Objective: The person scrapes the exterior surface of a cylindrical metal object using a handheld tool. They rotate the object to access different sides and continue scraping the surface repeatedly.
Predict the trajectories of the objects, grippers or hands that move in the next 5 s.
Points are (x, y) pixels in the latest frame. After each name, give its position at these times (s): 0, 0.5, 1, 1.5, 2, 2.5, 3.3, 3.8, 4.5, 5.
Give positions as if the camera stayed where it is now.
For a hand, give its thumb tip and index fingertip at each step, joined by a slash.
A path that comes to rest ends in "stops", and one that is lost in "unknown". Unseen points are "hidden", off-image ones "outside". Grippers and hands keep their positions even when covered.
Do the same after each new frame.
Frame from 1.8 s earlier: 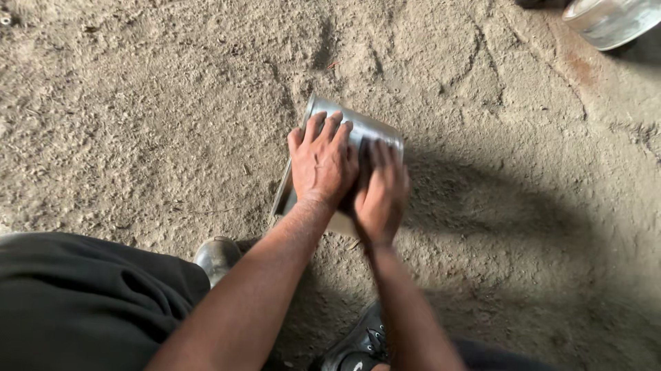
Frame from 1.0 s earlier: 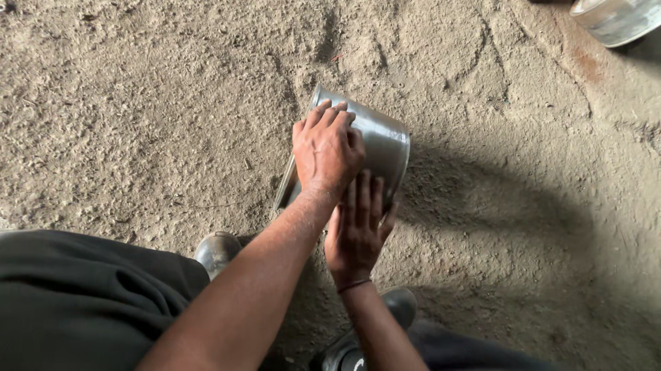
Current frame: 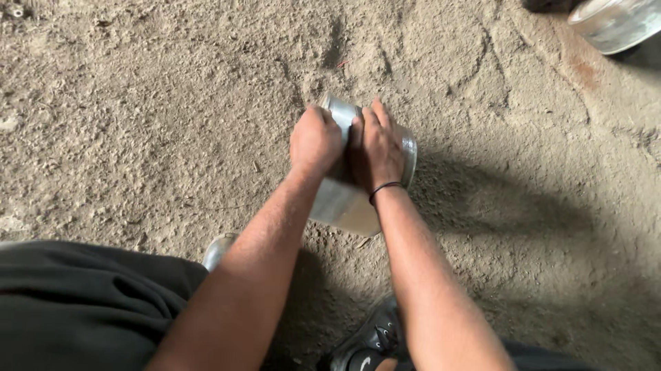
shiny metal cylinder: (351, 168) (348, 165) (350, 164) (354, 169) (356, 175) (359, 168) (346, 208) (349, 196) (349, 193) (351, 191)
dark piece of sandpaper: (353, 142) hidden hidden hidden hidden hidden hidden (380, 162) stops
left hand: (327, 113)/(322, 119) (332, 110)/(325, 123) (331, 107)/(325, 123) (330, 110)/(325, 128) (333, 117)/(325, 136) (332, 126)/(318, 141) (325, 150)/(313, 138) (326, 133)/(322, 128) (325, 132)/(324, 127) (327, 124)/(326, 118)
right hand: (363, 122)/(369, 110) (383, 145)/(390, 128) (366, 205)/(379, 184) (386, 187)/(396, 167) (401, 130)/(398, 125) (375, 203)/(394, 178) (356, 224)/(386, 197) (387, 156)/(382, 145) (380, 162)/(389, 140) (385, 159)/(387, 143)

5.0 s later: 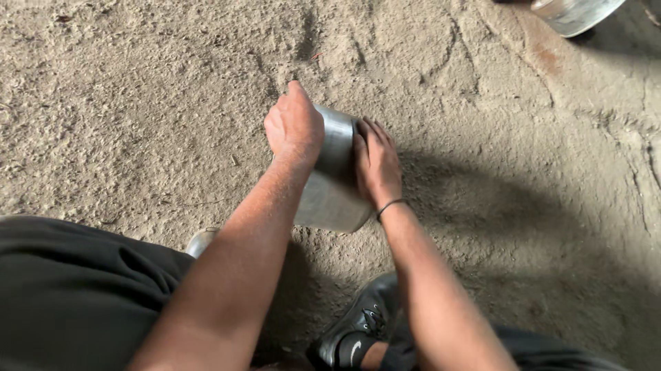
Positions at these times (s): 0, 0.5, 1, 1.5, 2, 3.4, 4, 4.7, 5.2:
shiny metal cylinder: (328, 170) (326, 168) (331, 166) (323, 172) (321, 176) (331, 150) (334, 150) (335, 150) (329, 151)
dark piece of sandpaper: (357, 142) (353, 149) (354, 152) (355, 155) (355, 155) (369, 140) (368, 154) (371, 127) (369, 169)
left hand: (300, 104)/(298, 98) (299, 105)/(297, 100) (300, 106)/(298, 99) (296, 114)/(293, 106) (297, 115)/(289, 109) (394, 120)/(376, 96) (386, 144)/(374, 110) (390, 129)/(377, 121) (379, 165)/(382, 139)
right hand: (359, 135)/(361, 121) (356, 141)/(357, 124) (343, 194)/(351, 168) (376, 143)/(373, 125) (384, 175)/(381, 169) (400, 134)/(372, 142) (401, 136)/(372, 145) (402, 138)/(370, 153) (397, 145)/(371, 145)

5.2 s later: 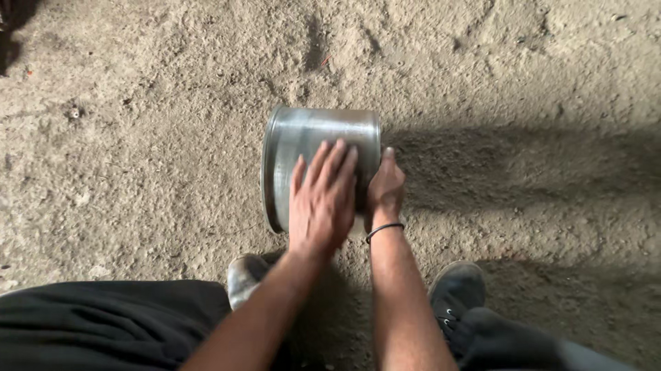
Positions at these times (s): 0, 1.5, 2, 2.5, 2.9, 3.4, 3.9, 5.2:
dark piece of sandpaper: (355, 185) hidden (363, 134) (363, 166) (360, 130) (362, 130) (363, 130) (355, 133)
left hand: (352, 185)/(352, 154) (362, 107)/(359, 114) (363, 127)/(357, 127) (363, 161)/(358, 139) (360, 129)/(351, 139) (364, 106)/(359, 113) (367, 121)/(362, 118) (357, 111)/(351, 115)
right hand: (395, 147)/(372, 151) (392, 154)/(377, 159) (395, 160)/(377, 165) (394, 157)/(376, 167) (394, 158)/(378, 161) (393, 161)/(381, 160) (392, 159)/(373, 166) (393, 160)/(378, 166)

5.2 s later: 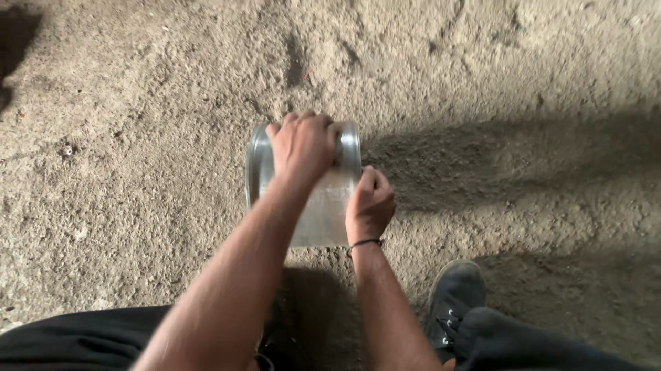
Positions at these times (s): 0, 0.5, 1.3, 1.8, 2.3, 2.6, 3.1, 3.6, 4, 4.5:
dark piece of sandpaper: (335, 146) (328, 191) (322, 147) (329, 186) (334, 198) (337, 142) (331, 180) (321, 194) (330, 152) (339, 162)
left hand: (332, 126)/(328, 129) (325, 181)/(320, 157) (320, 127)/(319, 127) (324, 176)/(322, 157) (328, 191)/(326, 169) (342, 128)/(340, 126) (328, 166)/(328, 151) (319, 189)/(319, 169) (326, 139)/(323, 132) (333, 146)/(332, 135)

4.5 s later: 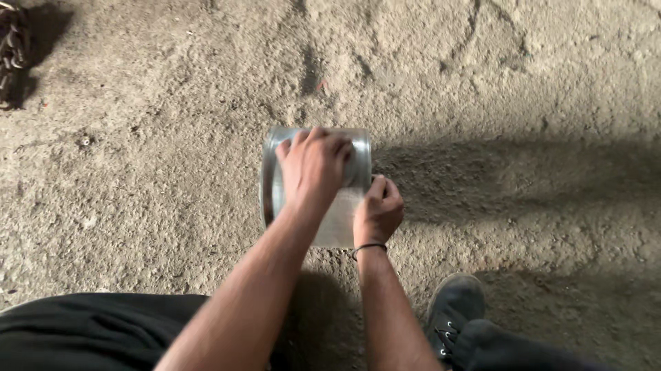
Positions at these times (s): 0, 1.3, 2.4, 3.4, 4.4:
dark piece of sandpaper: (348, 167) (353, 157) (343, 200) (357, 150) (346, 197)
left hand: (344, 151)/(343, 141) (355, 145)/(356, 136) (339, 207)/(342, 185) (359, 139)/(356, 135) (341, 185)/(346, 168)

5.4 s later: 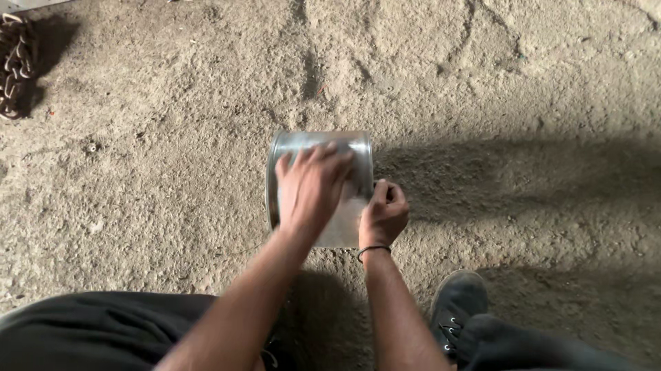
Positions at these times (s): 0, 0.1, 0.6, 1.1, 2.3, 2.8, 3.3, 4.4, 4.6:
dark piece of sandpaper: (349, 177) (339, 204) (353, 164) (365, 168) (339, 192) (337, 198) (351, 158) (342, 162) (344, 156)
left hand: (343, 166)/(347, 159) (334, 200)/(341, 183) (348, 156)/(354, 154) (356, 155)/(366, 150) (328, 186)/(339, 167) (325, 201)/(340, 177) (352, 157)/(351, 152) (342, 154)/(339, 147) (345, 146)/(337, 141)

